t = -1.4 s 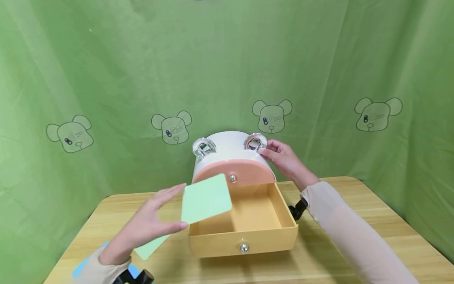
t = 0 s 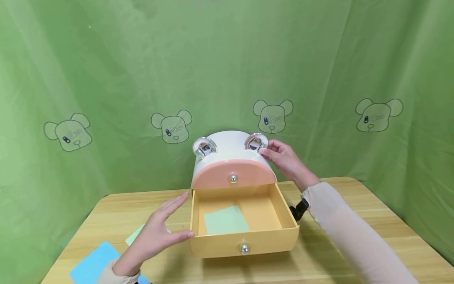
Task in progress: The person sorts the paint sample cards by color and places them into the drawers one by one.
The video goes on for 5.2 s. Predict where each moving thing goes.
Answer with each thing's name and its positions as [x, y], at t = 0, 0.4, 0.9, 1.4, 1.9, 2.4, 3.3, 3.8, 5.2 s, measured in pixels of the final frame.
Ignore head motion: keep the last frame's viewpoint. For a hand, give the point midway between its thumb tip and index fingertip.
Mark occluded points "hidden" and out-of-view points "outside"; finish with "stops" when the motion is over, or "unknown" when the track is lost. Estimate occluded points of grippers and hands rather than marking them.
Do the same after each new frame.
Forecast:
light green paint sample card: [137, 236] [137, 236] [137, 236] [137, 236] [137, 236] [151, 238] [149, 236] [149, 230] [217, 216]
left hand: [202, 211] [161, 215] [151, 231] [147, 239] [149, 245] [150, 244] [151, 243] [149, 236] [217, 208]

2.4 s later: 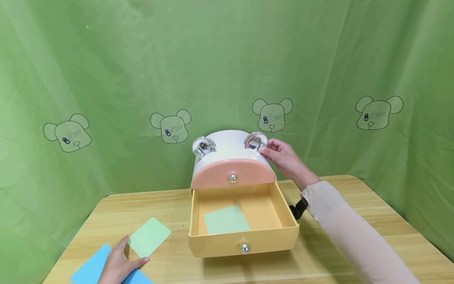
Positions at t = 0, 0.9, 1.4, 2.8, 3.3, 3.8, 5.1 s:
light green paint sample card: [149, 237] [149, 236] [149, 230] [217, 216] [223, 221] stops
yellow drawer with silver knob: [242, 222] [242, 222] [242, 222] [242, 222] [242, 222] [242, 222] [234, 203]
left hand: [151, 244] [151, 243] [150, 236] [216, 208] [232, 223] [258, 253] [247, 213]

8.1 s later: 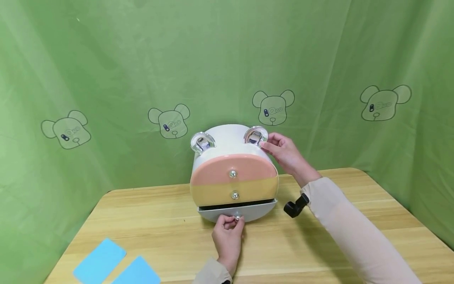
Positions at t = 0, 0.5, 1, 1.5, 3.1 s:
gray drawer with silver knob: [237, 211] [237, 217] [234, 218] [235, 231] [239, 242]
left hand: [251, 218] [250, 227] [247, 230] [249, 252] [218, 271]

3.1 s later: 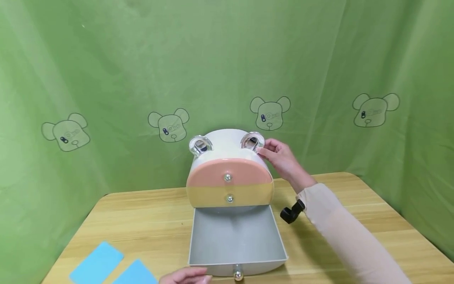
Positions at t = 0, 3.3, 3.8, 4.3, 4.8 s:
blue paint sample card: [96, 264] [96, 264] [120, 251] [142, 239] [162, 228]

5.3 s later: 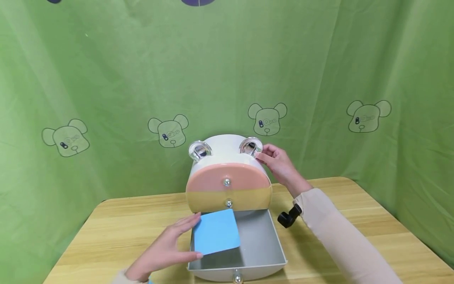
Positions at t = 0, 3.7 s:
blue paint sample card: [216, 232] [232, 251]
left hand: [212, 233] [158, 253]

